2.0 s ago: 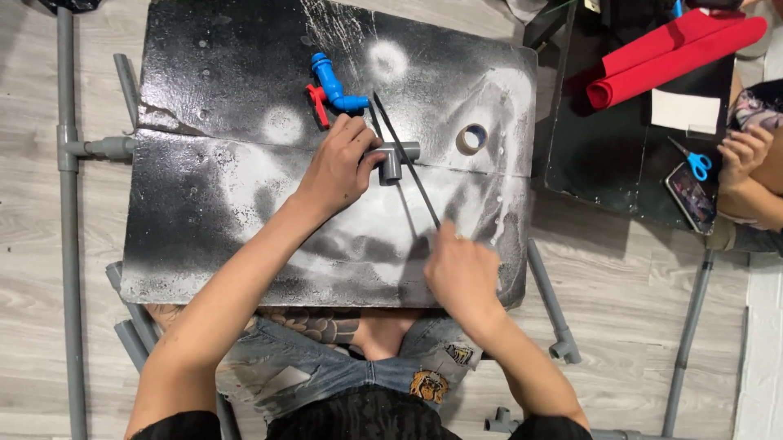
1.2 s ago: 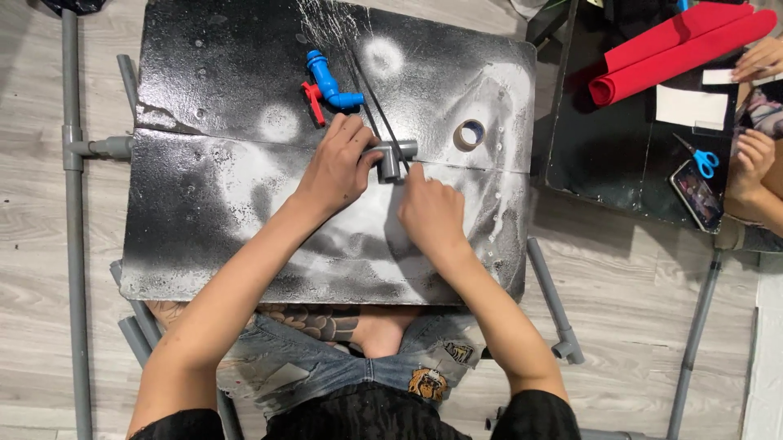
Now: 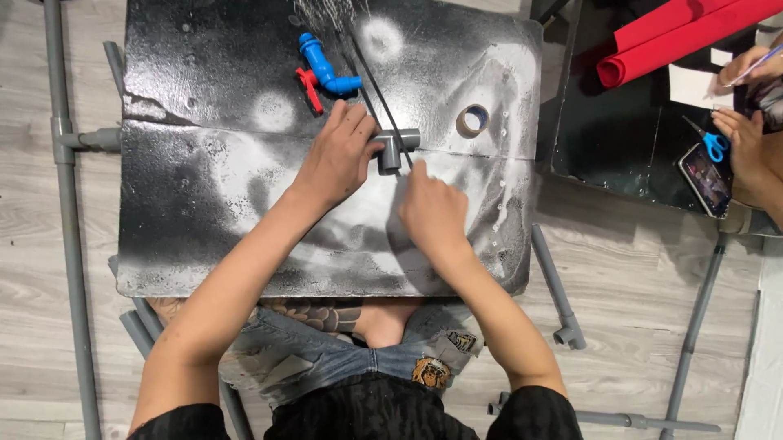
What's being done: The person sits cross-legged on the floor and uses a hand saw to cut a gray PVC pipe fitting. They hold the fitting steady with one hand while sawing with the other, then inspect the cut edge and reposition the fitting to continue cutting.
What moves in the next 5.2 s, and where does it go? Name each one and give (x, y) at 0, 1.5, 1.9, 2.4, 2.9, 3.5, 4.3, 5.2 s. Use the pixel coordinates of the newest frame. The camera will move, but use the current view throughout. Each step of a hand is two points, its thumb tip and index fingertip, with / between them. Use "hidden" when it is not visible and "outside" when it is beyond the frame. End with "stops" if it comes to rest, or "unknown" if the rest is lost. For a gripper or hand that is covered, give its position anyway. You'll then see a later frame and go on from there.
gray PVC tee fitting: (390, 144) (386, 144) (383, 142) (397, 160) (392, 143) (389, 143) stops
black hand saw: (385, 112) (383, 113) (402, 160) (391, 112) (389, 92) (387, 97) (391, 104) (390, 104)
left hand: (386, 139)/(374, 139) (383, 141)/(369, 142) (379, 139)/(366, 140) (396, 155)/(378, 148) (392, 149)/(376, 130) (372, 164)/(381, 131) (396, 158)/(364, 68) (391, 161)/(382, 129)
right hand: (414, 189)/(416, 185) (406, 189)/(410, 183) (431, 242)/(437, 238) (419, 192)/(424, 200) (408, 171)/(412, 180) (408, 170)/(414, 177) (406, 166)/(412, 173) (404, 165)/(411, 173)

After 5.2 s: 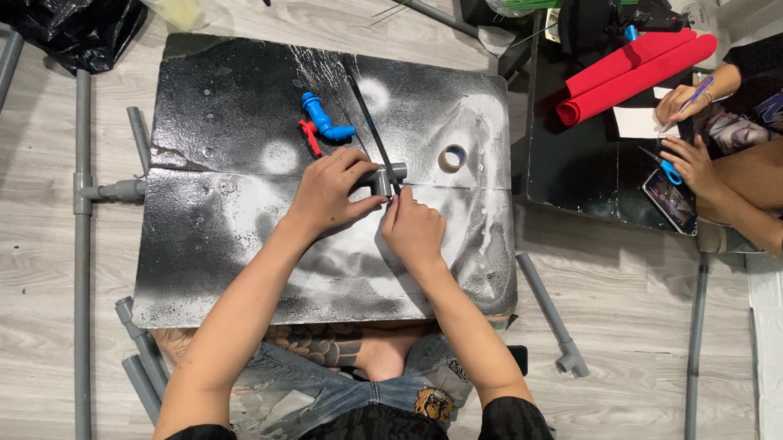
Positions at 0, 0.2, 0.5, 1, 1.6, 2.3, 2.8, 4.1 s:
right hand: (395, 200)/(401, 208) (395, 200)/(401, 208) (394, 200)/(401, 208) (394, 200)/(400, 207) (395, 199)/(400, 207) (394, 198)/(399, 207) (394, 200)/(400, 207) (397, 180)/(439, 136)

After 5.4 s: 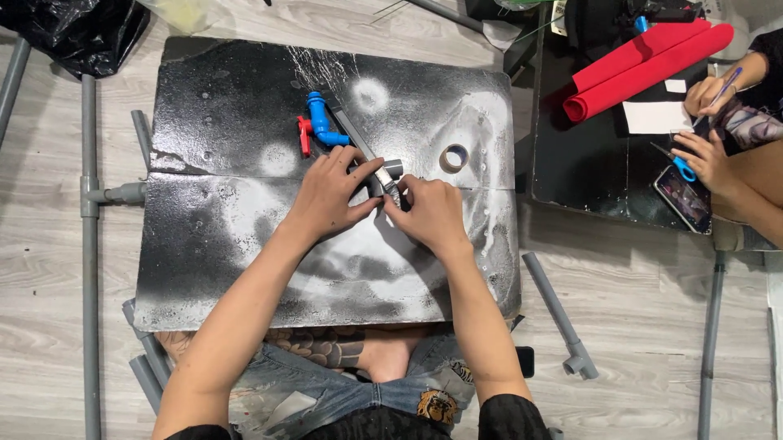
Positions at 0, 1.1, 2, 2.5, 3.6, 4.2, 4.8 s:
black hand saw: (373, 166) (372, 161) (374, 162) (374, 163) (374, 162) (375, 163) (385, 137)
left hand: (376, 198)/(380, 163) (374, 197)/(378, 162) (346, 152)/(344, 148) (334, 139)/(326, 169) (315, 128)/(312, 137) (317, 138)/(326, 116) (365, 176)/(360, 163)
right hand: (387, 200)/(403, 198) (387, 198)/(398, 192) (388, 194)/(399, 192) (388, 193)/(399, 191) (388, 192)/(398, 192) (389, 192)/(399, 191) (401, 179)/(406, 181)

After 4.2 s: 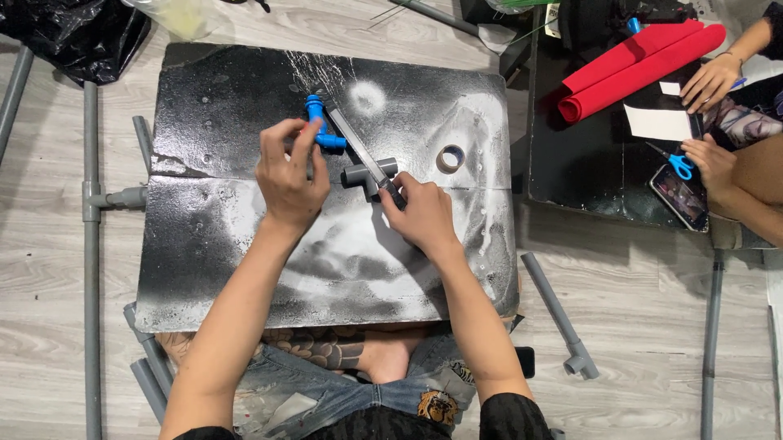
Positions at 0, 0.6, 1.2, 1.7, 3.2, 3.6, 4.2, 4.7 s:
gray PVC tee fitting: (369, 175) (371, 174) (363, 156) (363, 164) (366, 167) stops
black hand saw: (371, 165) (380, 139) (386, 114) (366, 142) (368, 146) (377, 171) (386, 186) (381, 177)
left hand: (312, 141)/(321, 119) (360, 179)/(356, 165) (357, 162)/(357, 146) (354, 165)/(351, 153) (361, 168)/(354, 158) stops
right hand: (385, 194)/(395, 193) (396, 181)/(402, 183) (407, 172)/(407, 169) (392, 190)/(396, 186) (392, 196)/(397, 202) (403, 229)/(407, 231) (415, 251)/(419, 253) (410, 244)/(412, 244)

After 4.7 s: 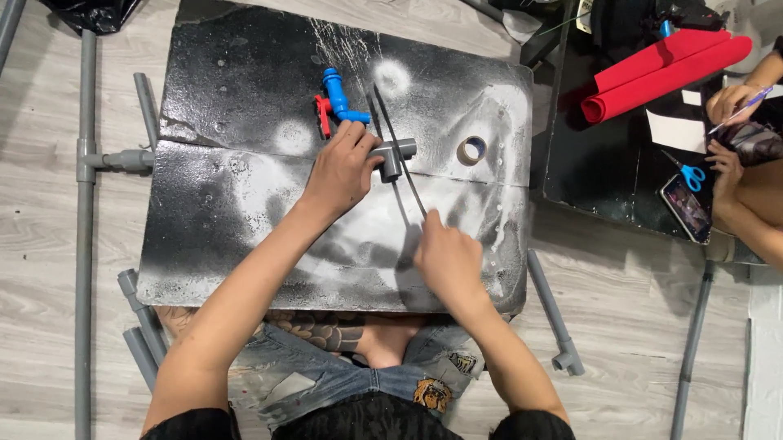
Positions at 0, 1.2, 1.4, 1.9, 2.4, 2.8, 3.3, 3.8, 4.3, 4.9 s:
gray PVC tee fitting: (388, 155) (395, 160) (395, 161) (396, 163) (394, 164) (400, 169) (399, 166) (399, 164) (398, 162) (391, 154)
black hand saw: (404, 164) (411, 177) (397, 136) (403, 149) (405, 164) (408, 160) (399, 138) (392, 122) (393, 123) (413, 184)
left hand: (384, 154)/(377, 145) (388, 159)/(382, 151) (390, 159)/(383, 152) (392, 163)/(385, 157) (389, 163)/(382, 156) (395, 167)/(387, 160) (394, 164)/(386, 157) (394, 161)/(384, 153) (394, 162)/(383, 155) (386, 156)/(374, 150)
right hand: (427, 233)/(429, 234) (431, 244)/(432, 246) (415, 204)/(418, 203) (419, 220)/(422, 213) (426, 235)/(432, 225) (424, 234)/(431, 231) (419, 209)/(423, 206) (412, 187)/(418, 187) (413, 184)/(418, 186) (434, 241)/(439, 248)

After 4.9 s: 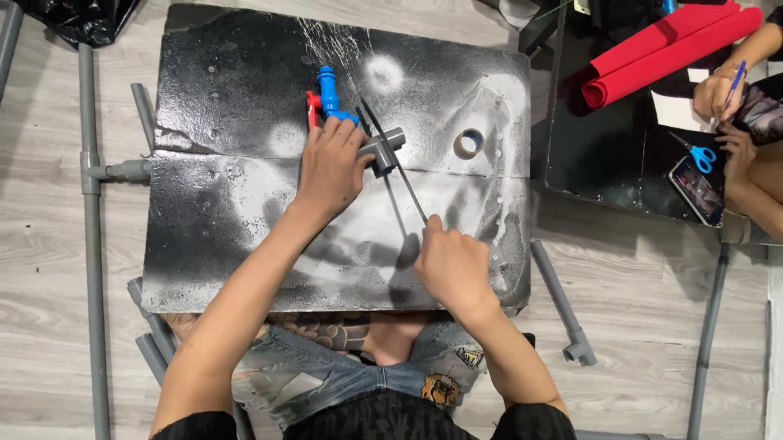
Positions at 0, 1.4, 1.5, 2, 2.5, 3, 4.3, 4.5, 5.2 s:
black hand saw: (404, 178) (417, 173) (420, 175) (411, 190) stops
left hand: (377, 151)/(364, 145) (102, 155)/(110, 162) (130, 152)/(125, 118) outside/(2, 120) outside outside (223, 168)/(229, 171) (335, 162)/(327, 172) (360, 165)/(373, 159)
right hand: (428, 236)/(434, 242) (437, 227)/(441, 232) (436, 228)/(441, 221) (245, 311)/(226, 258) (32, 186)/(8, 146) (35, 306)/(22, 366) (417, 315)/(439, 322) (427, 309)/(443, 305) (412, 328)/(438, 306)

